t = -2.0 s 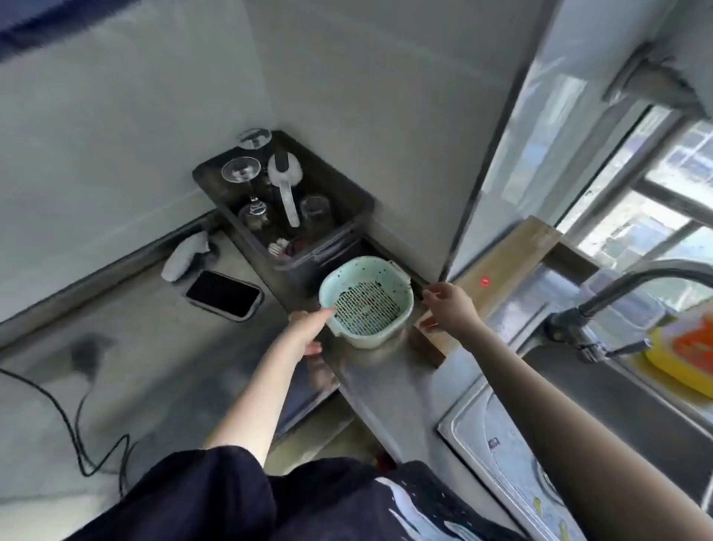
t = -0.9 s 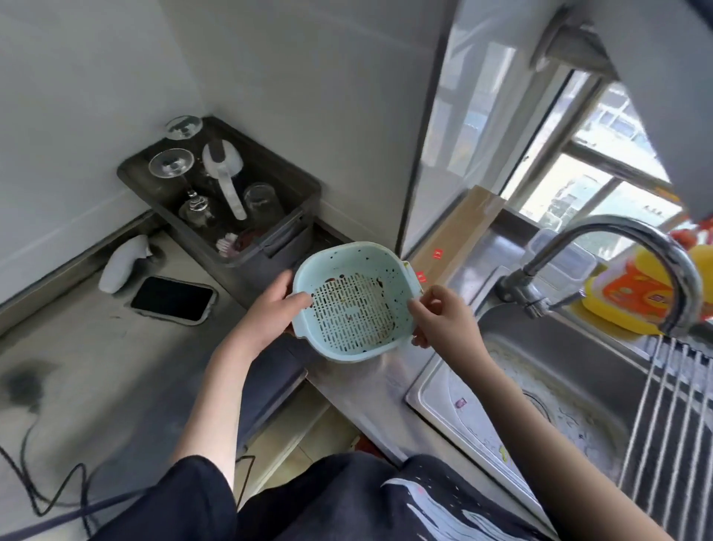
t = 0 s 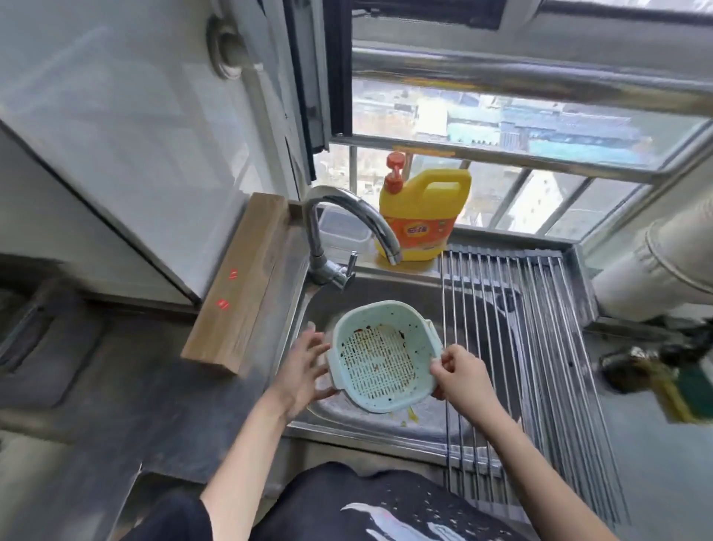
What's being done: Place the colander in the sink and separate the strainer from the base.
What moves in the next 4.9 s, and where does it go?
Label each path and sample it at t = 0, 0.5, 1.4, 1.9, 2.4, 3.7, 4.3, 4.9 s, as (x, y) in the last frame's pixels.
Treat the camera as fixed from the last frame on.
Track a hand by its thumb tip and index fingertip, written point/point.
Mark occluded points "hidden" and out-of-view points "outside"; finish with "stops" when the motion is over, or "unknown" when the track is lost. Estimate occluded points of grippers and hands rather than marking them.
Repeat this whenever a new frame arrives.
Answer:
mint green strainer basket: (384, 356) (371, 341) (379, 321) (397, 310) (448, 328) (429, 328) stops
cream strainer basket: hidden hidden (333, 363) (331, 345) (346, 344) (364, 355) (366, 360) (362, 353)
clear plastic colander base: hidden hidden (335, 387) (301, 356) (315, 362) (326, 356) (326, 359) (317, 353)
left hand: (324, 327)/(338, 341) (328, 324)/(341, 335) (321, 332)/(324, 331) (304, 336)/(290, 326) (317, 335)/(308, 327) (336, 323)/(328, 322) (343, 330)/(328, 325) (327, 328)/(308, 321)
right hand: (435, 361)/(438, 368) (421, 344)/(425, 357) (429, 314)/(428, 318) (407, 349)/(407, 352) (423, 359)/(428, 373) (396, 382)/(397, 379) (393, 392)/(394, 380) (388, 384)/(395, 376)

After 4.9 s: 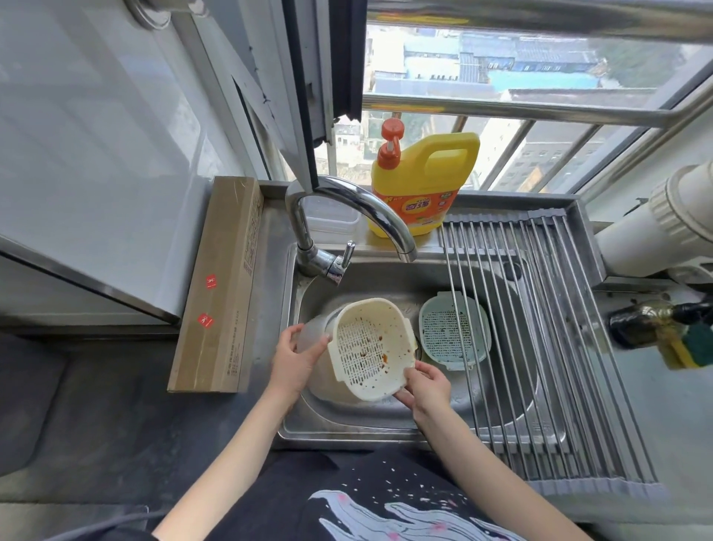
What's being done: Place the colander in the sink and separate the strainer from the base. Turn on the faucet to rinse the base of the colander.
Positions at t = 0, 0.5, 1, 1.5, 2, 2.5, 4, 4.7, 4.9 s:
cream strainer basket: (371, 349) (429, 356) (414, 364) (391, 347) (408, 372) (478, 367) (465, 368) stops
clear plastic colander base: (322, 357) (327, 332) (327, 334) (322, 332) (326, 332) (328, 333) (382, 316) (398, 230) (396, 217)
left hand: (332, 332)/(306, 323) (307, 328)/(286, 322) (298, 329)/(281, 320) (294, 329)/(278, 318) (297, 328)/(283, 318) (302, 329)/(286, 319) (348, 323)/(337, 314) (373, 257)/(347, 228) (371, 242)/(341, 215)
right hand: (402, 376)/(407, 366) (429, 381)/(422, 378) (452, 386)/(447, 396) (417, 357)/(412, 313) (430, 353)/(409, 330) (427, 366)/(430, 346) (481, 264)/(470, 249) (373, 61)/(388, 95) (355, 75)/(370, 105)

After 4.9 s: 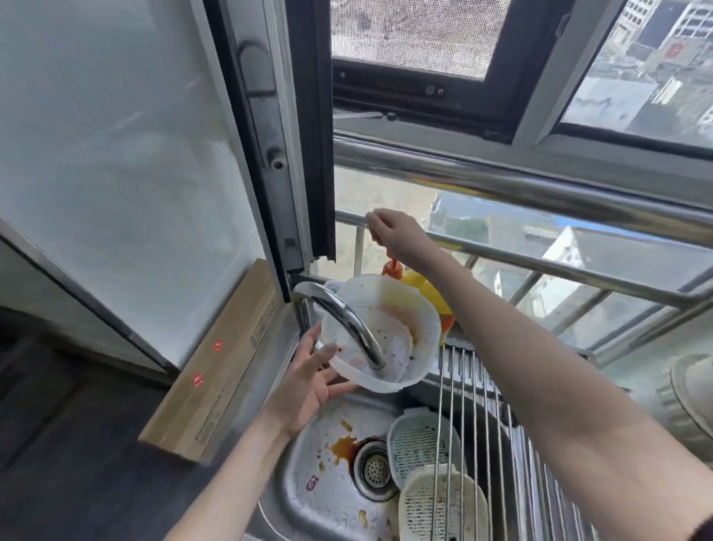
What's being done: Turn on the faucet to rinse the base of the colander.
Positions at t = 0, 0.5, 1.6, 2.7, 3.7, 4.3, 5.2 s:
clear plastic colander base: (379, 332) (376, 329) (342, 454) (354, 442) (353, 432) (362, 440) (360, 439)
chrome faucet lever: (338, 353) (338, 353) (338, 353) (337, 355) (338, 367) stops
left hand: (344, 350)/(336, 318) (344, 342)/(341, 317) (301, 451)/(308, 434) (312, 451)/(321, 454) (311, 446)/(323, 428) (318, 457)/(334, 434) (319, 450)/(335, 433)
right hand: (370, 215)/(377, 238) (353, 234)/(361, 252) (384, 350)/(383, 370) (345, 360)/(336, 335) (349, 359)/(351, 367) (355, 373)/(361, 379) (352, 376)/(337, 373)

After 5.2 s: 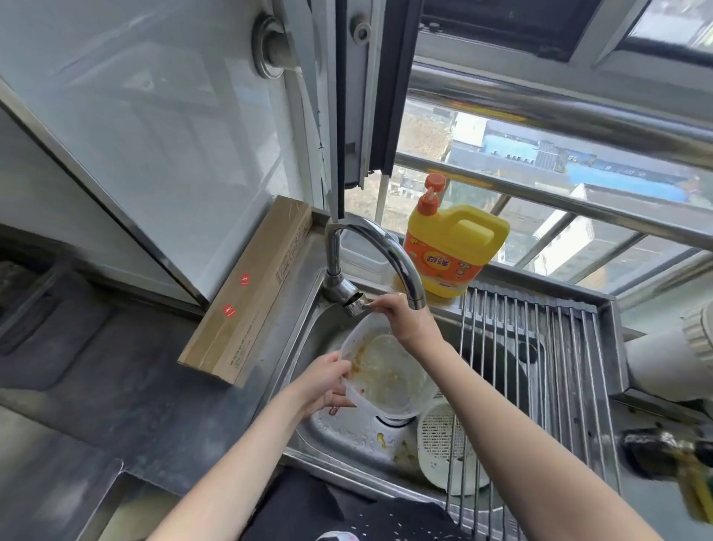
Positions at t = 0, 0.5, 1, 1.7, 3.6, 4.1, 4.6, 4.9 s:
clear plastic colander base: (389, 367) (391, 372) (402, 363) (418, 353) (394, 378) (412, 361) (408, 358) (418, 344)
left hand: (349, 376)/(364, 362) (348, 380)/(362, 361) (354, 368)/(373, 352) (382, 358)/(391, 350) (348, 378)/(345, 373) (375, 384)/(382, 386) (371, 385)/(381, 386) (385, 374)/(389, 372)
right hand: (380, 311)/(367, 306) (380, 309)/(371, 309) (419, 315)/(418, 315) (453, 304)/(452, 311) (372, 306)/(382, 311) (376, 386)/(369, 355) (394, 407)/(408, 402) (434, 383)/(440, 341)

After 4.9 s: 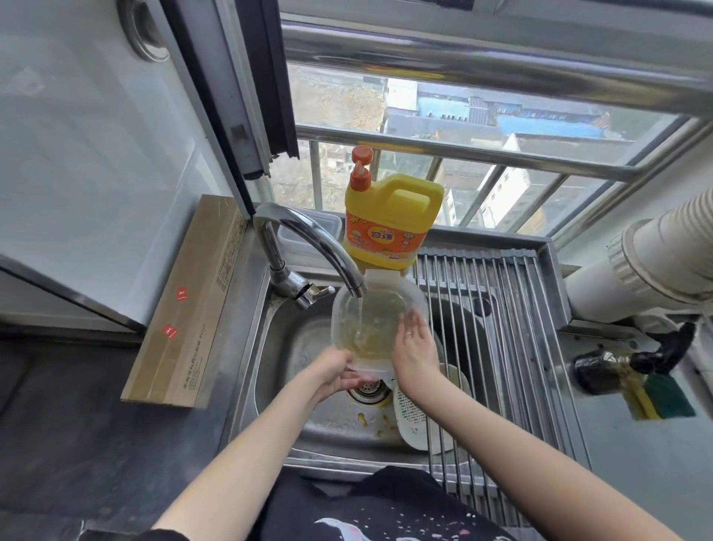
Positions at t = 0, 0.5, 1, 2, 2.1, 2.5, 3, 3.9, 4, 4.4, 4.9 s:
clear plastic colander base: (379, 321) (378, 319) (371, 319) (390, 345) (390, 346) (386, 337) (370, 320) (364, 327) (365, 326) (371, 324) (383, 359)
left hand: (351, 358)/(355, 355) (359, 358)/(369, 355) (368, 362)/(379, 365) (362, 376)/(368, 356) (360, 378)/(366, 358) (355, 366)/(355, 328) (340, 331)/(323, 296) (340, 342)/(324, 299) (340, 342)/(324, 301) (353, 337)/(359, 329) (392, 385)/(408, 399)
right hand: (400, 356)/(398, 314) (387, 368)/(383, 334) (384, 367)/(367, 337) (389, 362)/(371, 328) (377, 377)/(361, 346) (379, 342)/(372, 311) (362, 355)/(369, 361) (362, 347)/(374, 348) (351, 370)/(360, 361) (403, 334)/(376, 301) (389, 309)/(368, 300)

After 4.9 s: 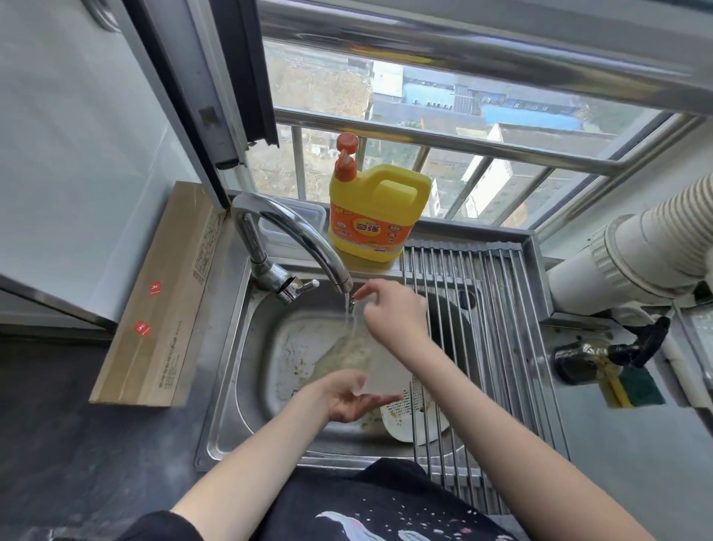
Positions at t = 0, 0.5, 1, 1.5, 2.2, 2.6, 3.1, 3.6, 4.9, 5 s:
clear plastic colander base: (368, 355) (363, 334) (343, 335) (362, 325) (373, 295) (375, 308) (380, 310) (386, 306) (334, 334) (334, 333)
right hand: (374, 305)/(353, 295) (345, 281)/(354, 292) (387, 318)/(366, 314) (355, 343)/(362, 294) (404, 338)/(398, 296) (393, 352)/(390, 305) (371, 373)/(360, 328) (385, 354)/(391, 308) (365, 365)/(346, 336) (380, 359)/(355, 334)

